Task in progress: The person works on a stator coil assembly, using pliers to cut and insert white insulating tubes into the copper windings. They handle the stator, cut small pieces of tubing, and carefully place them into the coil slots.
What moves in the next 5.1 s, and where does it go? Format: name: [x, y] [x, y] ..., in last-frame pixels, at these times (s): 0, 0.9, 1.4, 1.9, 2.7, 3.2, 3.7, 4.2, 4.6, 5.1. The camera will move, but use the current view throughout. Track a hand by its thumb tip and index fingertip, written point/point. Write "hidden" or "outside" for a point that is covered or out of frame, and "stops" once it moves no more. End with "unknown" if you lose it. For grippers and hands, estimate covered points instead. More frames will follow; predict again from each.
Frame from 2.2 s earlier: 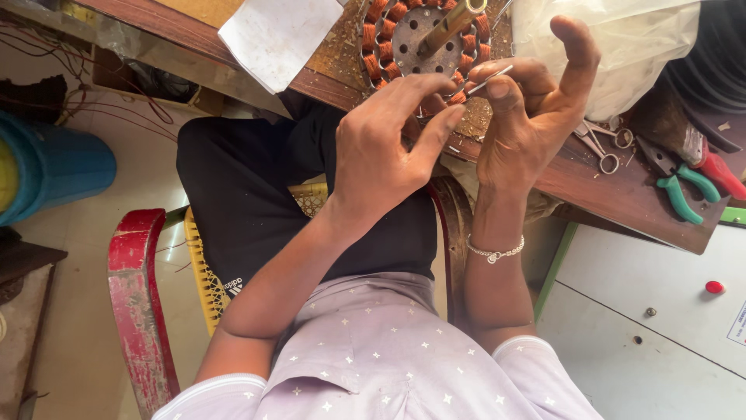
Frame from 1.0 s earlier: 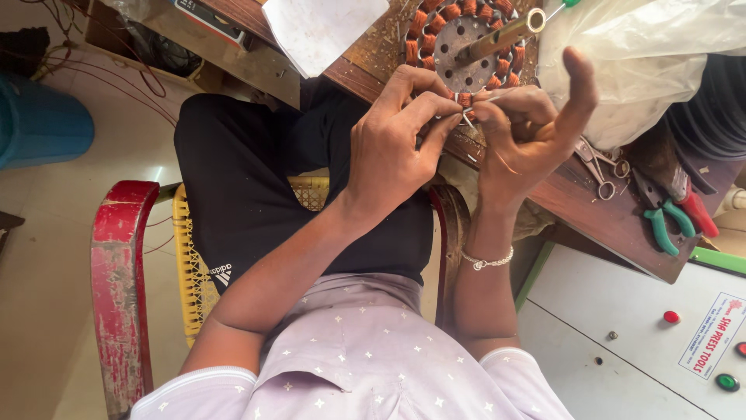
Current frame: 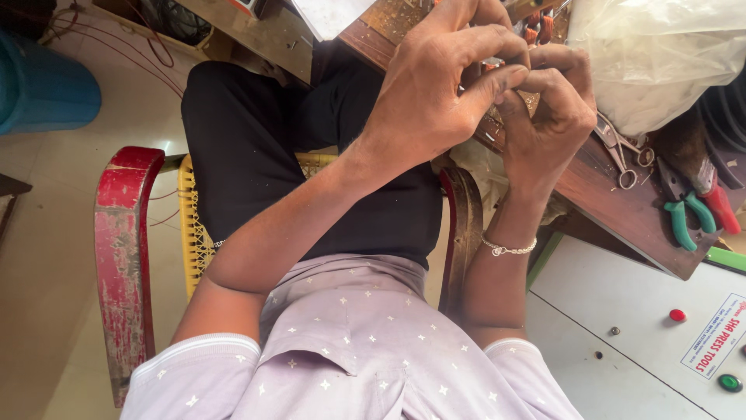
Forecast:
round stator with copper coils and shaft: [511, 16] [508, 36] [508, 26] [502, 33] [507, 3] stops
thin white insulating tube: hidden hidden hidden hidden [559, 106] [587, 101] hidden hidden hidden [664, 26]
left hand: [514, 76]/[516, 58] [454, 38]/[456, 34] [466, 39]/[461, 38] [491, 43]/[484, 31] [542, 71]/[554, 54] [590, 44]/[611, 28] [614, 56]/[613, 37] [583, 54]/[612, 31] [581, 57]/[593, 46] [590, 64]/[607, 53]
right hand: [483, 84]/[503, 74] [603, 54]/[596, 53] [577, 78]/[594, 68] [574, 61]/[581, 54] [590, 65]/[615, 55] [621, 73]/[615, 74] [613, 56]/[673, 18] [628, 46]/[655, 33] [629, 64]/[647, 43] [627, 51]/[647, 54]

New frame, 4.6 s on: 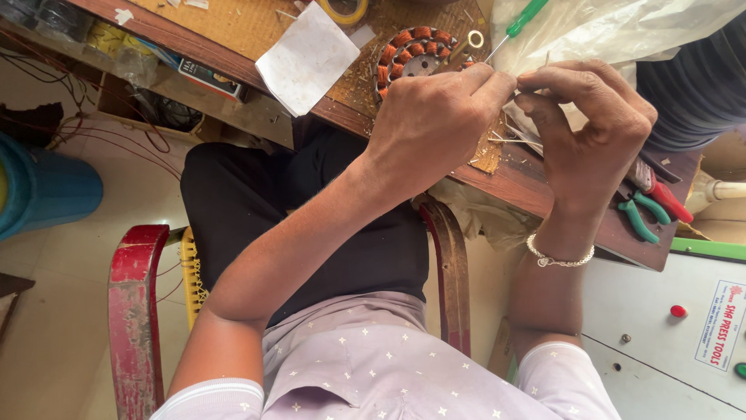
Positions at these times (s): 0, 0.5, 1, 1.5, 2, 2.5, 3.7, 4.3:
thin white insulating tube: hidden [542, 67] [554, 88] [566, 109] hidden hidden [559, 114] [559, 102]
left hand: [487, 97]/[493, 88] [494, 101]/[504, 92] [505, 95]/[504, 81] [507, 105]/[512, 87] [504, 109]/[502, 99] [496, 111]/[494, 101] [499, 109]/[503, 94] [484, 83]/[486, 79]
right hand: [527, 96]/[532, 81] [522, 88]/[535, 88] [561, 69]/[561, 67] [551, 93]/[566, 90] [504, 100]/[528, 88] [493, 106]/[512, 95] [549, 109]/[555, 99] [553, 117]/[587, 86]

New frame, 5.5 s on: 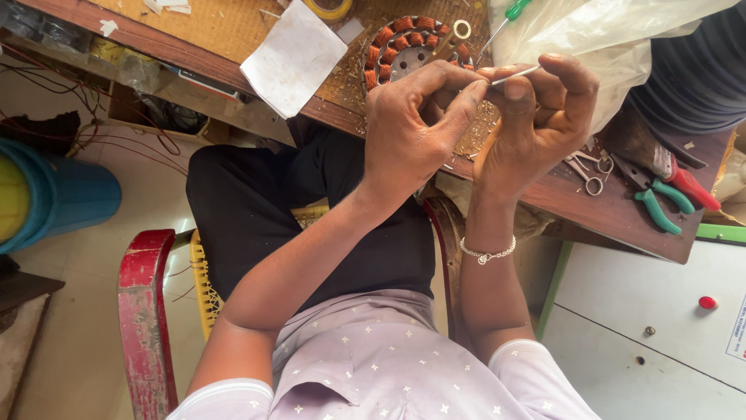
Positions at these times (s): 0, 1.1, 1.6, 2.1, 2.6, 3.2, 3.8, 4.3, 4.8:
thin white insulating tube: [514, 76] [517, 89] [523, 93] [520, 96] [515, 94] [521, 93] hidden hidden hidden
left hand: [478, 87]/[482, 77] [484, 98]/[477, 96] [484, 101]/[480, 97] [488, 111]/[482, 97] [489, 109]/[482, 91] [480, 106]/[486, 90] [481, 117]/[486, 96] [485, 121]/[488, 109] [475, 117]/[471, 113]
right hand: [510, 79]/[549, 60] [513, 91]/[551, 88] [521, 98]/[559, 96] [519, 102]/[558, 99] [508, 95]/[559, 93] [522, 96]/[570, 82] [489, 113]/[506, 99] [517, 97]/[520, 101] [478, 108]/[499, 109]

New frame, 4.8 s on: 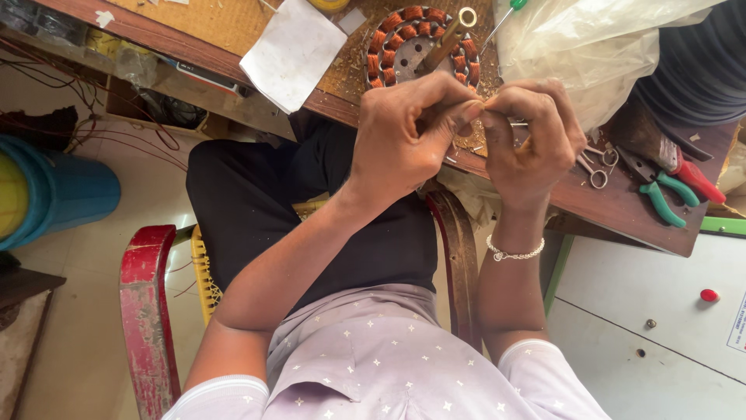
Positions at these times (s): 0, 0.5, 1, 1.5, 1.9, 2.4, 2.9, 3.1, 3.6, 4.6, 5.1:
thin white insulating tube: hidden [575, 144] [507, 96] [503, 90] [499, 91] [517, 93] [506, 99] [501, 105] [485, 110] [512, 106] [510, 96]
left hand: [474, 108]/[470, 103] [462, 98]/[453, 101] [483, 98]/[487, 90] [472, 98]/[477, 87] [475, 96]/[476, 88] [462, 106]/[452, 69] [456, 100]/[459, 84] [469, 102]/[463, 69] [477, 108]/[469, 58] [466, 103]/[467, 89] [474, 98]/[472, 85]
right hand: [477, 98]/[498, 99] [585, 118]/[599, 111] [531, 93]/[549, 79] [524, 93]/[531, 89] [518, 95]/[533, 90] [523, 94]/[555, 89] [527, 102]/[544, 80] [522, 95]/[528, 83] [501, 112]/[503, 101] [532, 99]/[551, 76] [532, 98]/[572, 71]

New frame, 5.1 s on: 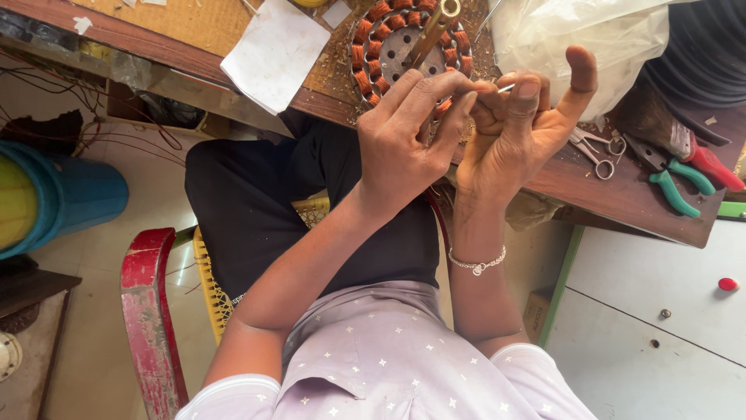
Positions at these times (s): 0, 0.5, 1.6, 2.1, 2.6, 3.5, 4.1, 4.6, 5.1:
thin white insulating tube: [507, 89] [503, 87] hidden [506, 98] [516, 84] [499, 93] [492, 95] [482, 96] [483, 98]
left hand: [467, 93]/[464, 80] [459, 93]/[454, 79] [462, 110]/[471, 80] [461, 97]/[456, 87] [475, 100]/[468, 89] [470, 105]/[465, 95] [465, 107]/[464, 73] [458, 103]/[453, 96] [452, 106]/[449, 93]
right hand: [529, 91]/[572, 60] [523, 86]/[560, 59] [481, 103]/[483, 96] [514, 100]/[540, 69] [522, 86]/[567, 59] [504, 95]/[554, 69] [493, 90]/[548, 64] [485, 93]/[538, 65] [485, 96]/[543, 60]

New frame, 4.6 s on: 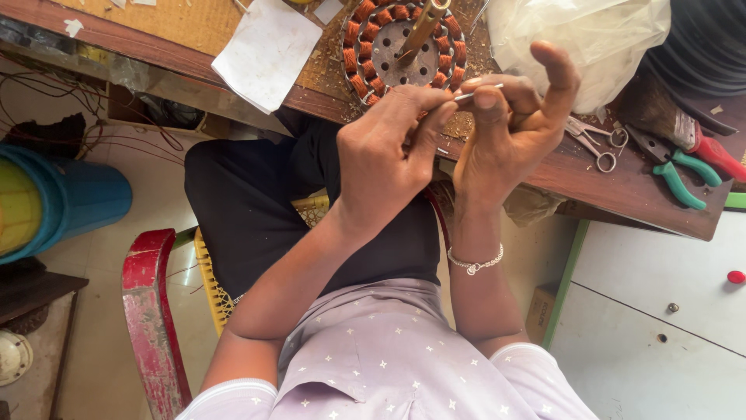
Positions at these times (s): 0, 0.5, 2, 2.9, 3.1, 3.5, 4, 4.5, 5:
thin white insulating tube: [479, 92] [480, 94] [468, 96] [486, 103] [498, 106] [503, 98] [500, 96] [492, 98] [490, 101]
left hand: [453, 100]/[448, 94] [447, 104]/[444, 90] [444, 113]/[435, 83] [459, 120]/[449, 111] [469, 121]/[461, 109] [472, 111]/[472, 96] [457, 119]/[457, 90] [453, 116]/[457, 91] [458, 119]/[458, 108]
right hand: [481, 89]/[536, 59] [481, 92]/[541, 54] [465, 94]/[507, 69] [490, 102]/[528, 74] [502, 104]/[542, 81] [488, 103]/[555, 65] [485, 103]/[546, 53] [477, 102]/[533, 59] [468, 108]/[541, 57]

